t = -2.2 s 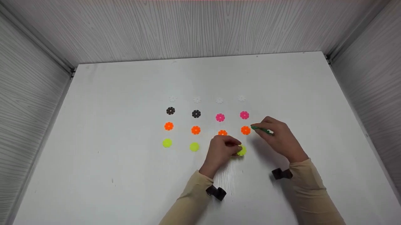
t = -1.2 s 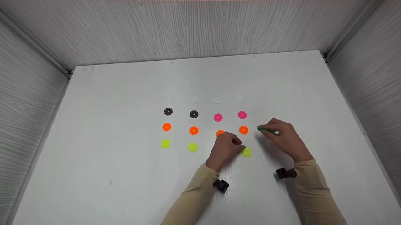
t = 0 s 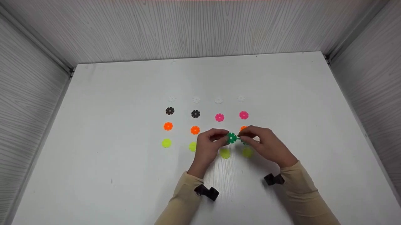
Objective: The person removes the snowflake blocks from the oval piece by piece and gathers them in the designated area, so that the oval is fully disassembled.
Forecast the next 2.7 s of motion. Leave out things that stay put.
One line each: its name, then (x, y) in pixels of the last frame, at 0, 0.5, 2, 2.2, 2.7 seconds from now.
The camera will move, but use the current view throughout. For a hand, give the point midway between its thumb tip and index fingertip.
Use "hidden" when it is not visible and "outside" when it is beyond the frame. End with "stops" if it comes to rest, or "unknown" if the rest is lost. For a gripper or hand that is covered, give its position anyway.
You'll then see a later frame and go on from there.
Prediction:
green snowflake block: (232, 137) (232, 140) (229, 139) (220, 132) (179, 93)
left hand: (226, 132) (226, 134) (223, 133) (215, 126) (175, 89)

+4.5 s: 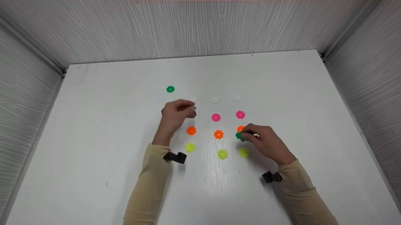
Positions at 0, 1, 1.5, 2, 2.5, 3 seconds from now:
green snowflake block: (240, 135) (224, 137) (226, 139) (226, 140) (225, 136) (196, 100)
left hand: (192, 103) (220, 132) (222, 133) (221, 133) (218, 129) (191, 97)
right hand: (237, 135) (227, 138) (230, 141) (230, 140) (229, 138) (234, 135)

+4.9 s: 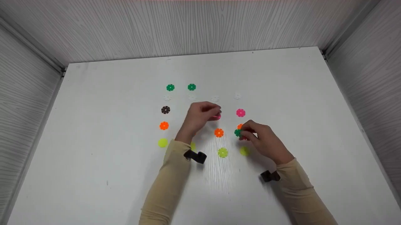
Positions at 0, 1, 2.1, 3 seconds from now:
green snowflake block: (238, 133) (230, 136) (230, 140) (214, 91)
red snowflake block: hidden (239, 136) (238, 140) (248, 134)
left hand: (217, 105) (224, 130) (223, 133) (208, 87)
right hand: (237, 132) (233, 137) (237, 140) (245, 131)

